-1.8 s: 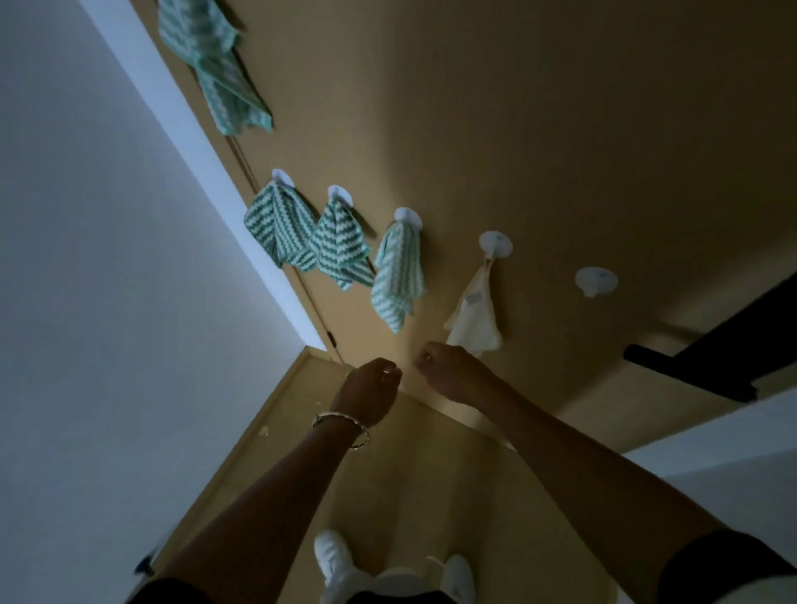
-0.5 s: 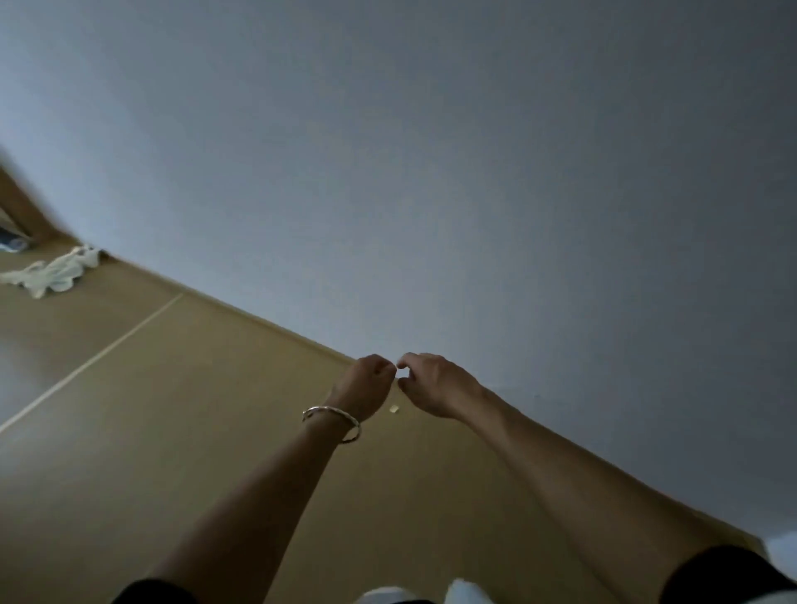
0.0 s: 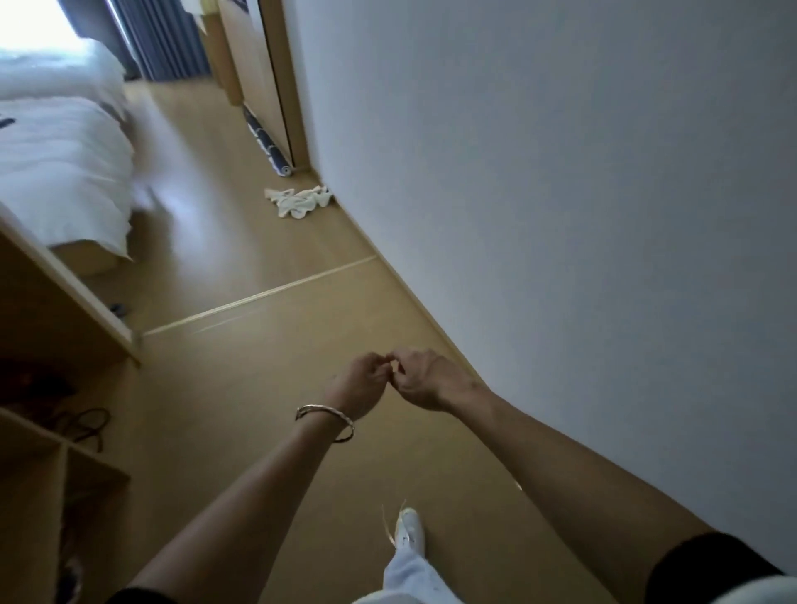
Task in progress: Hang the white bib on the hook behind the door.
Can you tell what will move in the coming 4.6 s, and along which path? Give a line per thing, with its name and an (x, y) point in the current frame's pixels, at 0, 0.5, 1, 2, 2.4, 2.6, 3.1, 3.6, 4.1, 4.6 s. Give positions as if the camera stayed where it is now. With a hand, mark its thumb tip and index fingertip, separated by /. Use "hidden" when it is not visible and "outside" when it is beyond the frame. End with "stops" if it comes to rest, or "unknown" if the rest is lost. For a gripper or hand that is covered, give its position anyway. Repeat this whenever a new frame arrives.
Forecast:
left hand: (387, 369)/(389, 386) (283, 242)/(284, 245) (218, 165)/(222, 171) (237, 104)/(238, 107) (264, 95)/(265, 97) (272, 91)/(275, 94) (267, 83)/(271, 88) (258, 83)/(261, 86) (271, 88)/(271, 94) (276, 125)/(278, 130)
right hand: (388, 365)/(386, 354) (291, 248)/(290, 246) (233, 176)/(242, 178) (239, 107)/(243, 109) (272, 102)/(276, 105) (279, 99)/(283, 102) (279, 89)/(283, 93) (265, 85)/(268, 92) (280, 94)/(282, 101) (293, 131)/(294, 138)

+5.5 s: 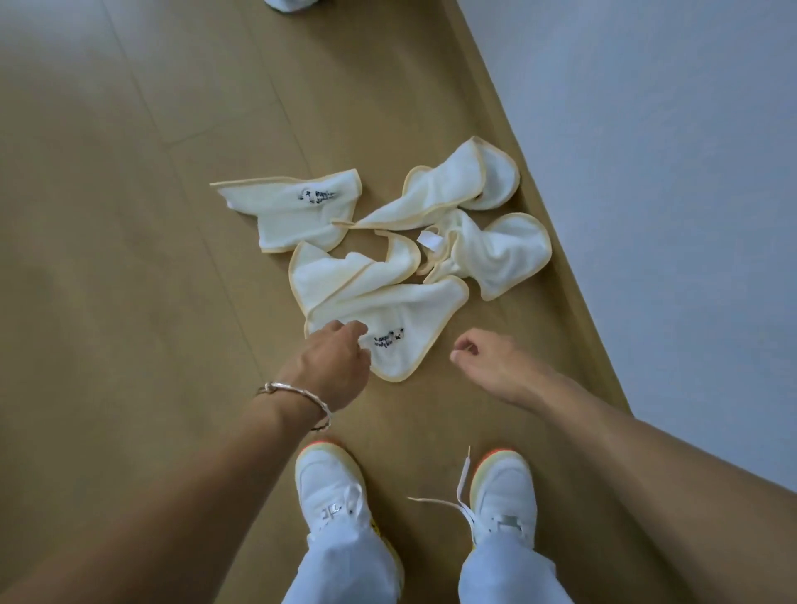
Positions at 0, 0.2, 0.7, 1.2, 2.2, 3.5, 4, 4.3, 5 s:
white bib with yellow trim: (396, 324) (398, 325) (412, 327) hidden hidden hidden hidden hidden hidden
left hand: (366, 342)/(364, 318) (375, 324)/(372, 297) (365, 329)/(369, 293) unknown
right hand: (453, 347)/(451, 342) (451, 302)/(454, 290) (440, 300)/(417, 296) unknown

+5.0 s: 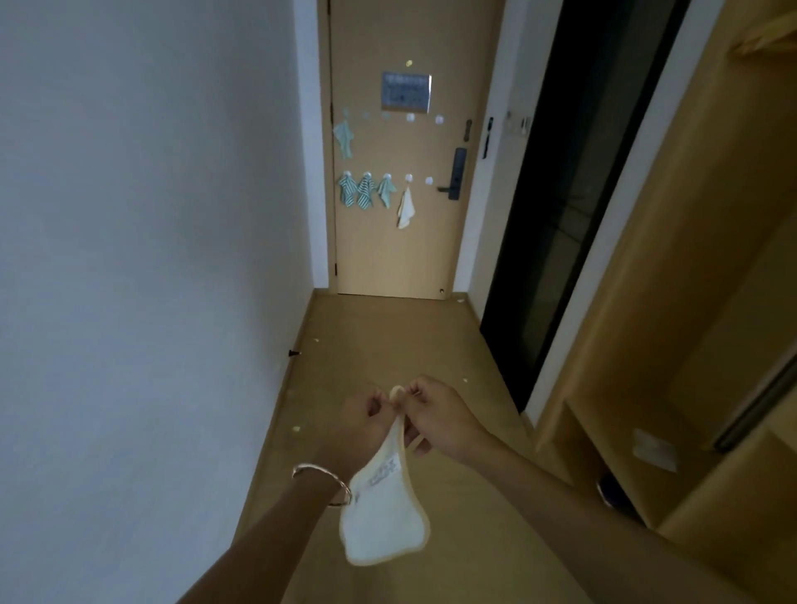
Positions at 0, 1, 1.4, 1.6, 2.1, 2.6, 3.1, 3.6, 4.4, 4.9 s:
white bib with yellow trim: (384, 501) (455, 331) (469, 323) (469, 298) (457, 253) (468, 243) (462, 226) (451, 209) (431, 201) (431, 195)
left hand: (392, 396)/(389, 415) (457, 278)/(454, 280) (466, 269)/(466, 270) (469, 252)/(469, 252) (461, 214)/(461, 220) (457, 217)/(459, 221) (456, 199)/(459, 202) (445, 187)/(447, 190) (429, 178)/(430, 181) (429, 176)/(430, 179)
right hand: (394, 385)/(398, 406) (462, 278)/(460, 280) (474, 272)/(473, 273) (475, 248)/(474, 256) (462, 224)/(464, 234) (466, 212)/(468, 220) (463, 198)/(464, 205) (450, 187)/(453, 190) (429, 180)/(431, 182) (429, 177)/(431, 178)

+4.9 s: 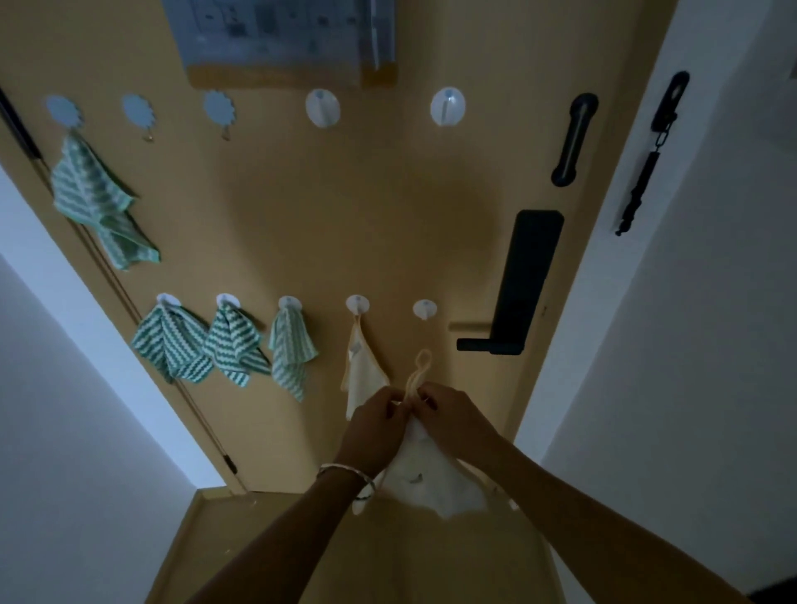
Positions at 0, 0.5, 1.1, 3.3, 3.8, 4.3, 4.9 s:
white bib with yellow trim: (421, 471) (423, 396) (415, 375) (433, 516) stops
left hand: (408, 393)/(412, 395) (415, 342)/(416, 345) (416, 333)/(417, 336) unknown
right hand: (410, 394)/(416, 413) (418, 344)/(420, 357) (423, 338)/(421, 344) (428, 342)/(424, 344) (389, 422)/(392, 431) (382, 533)/(381, 537) (423, 545)/(417, 530)

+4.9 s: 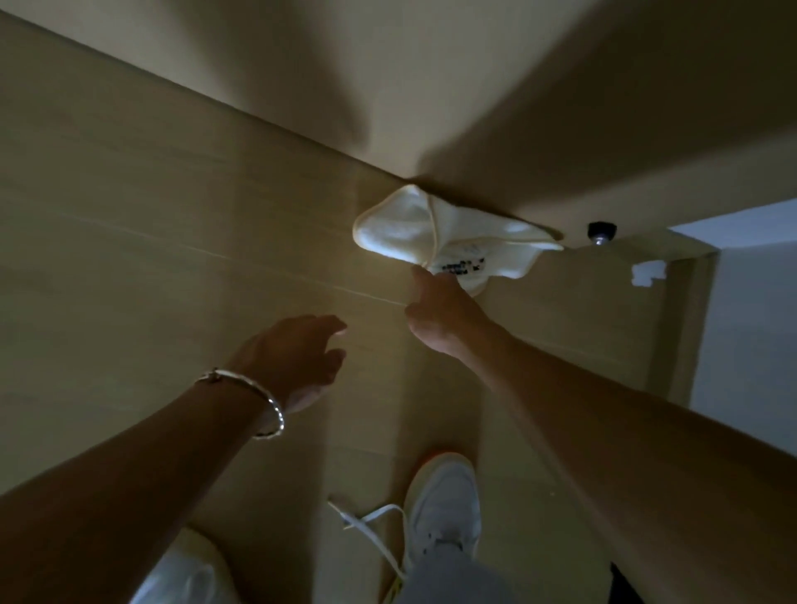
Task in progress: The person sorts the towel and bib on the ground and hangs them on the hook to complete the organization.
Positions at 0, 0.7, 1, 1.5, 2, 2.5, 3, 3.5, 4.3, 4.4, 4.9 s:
white bib with yellow trim: (446, 240) (329, 244) hidden hidden hidden hidden hidden hidden hidden hidden hidden
left hand: (347, 345)/(350, 315) (217, 240)/(250, 38) unknown
right hand: (421, 306)/(411, 262) (403, 197)/(273, 148) unknown

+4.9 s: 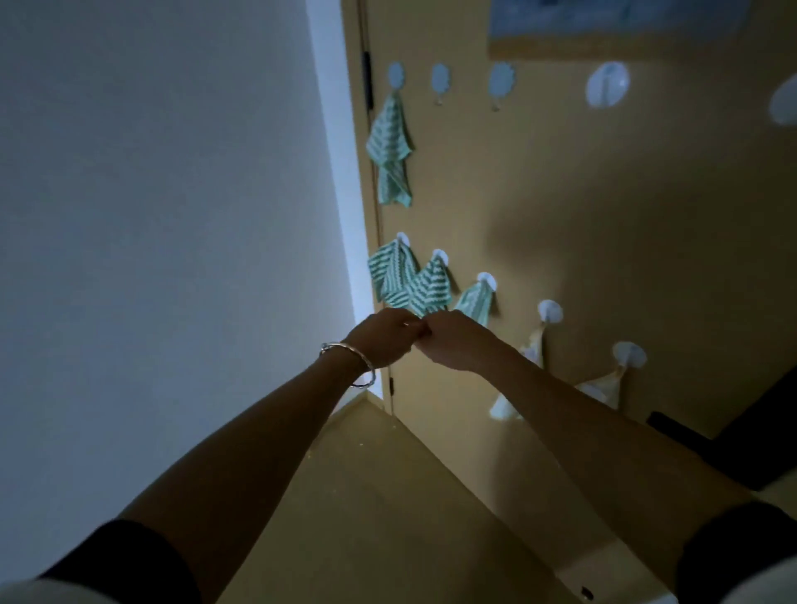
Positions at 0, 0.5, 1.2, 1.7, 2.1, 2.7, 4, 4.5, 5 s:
left hand: (425, 324)/(423, 335) outside unknown
right hand: (420, 334)/(429, 352) outside outside unknown

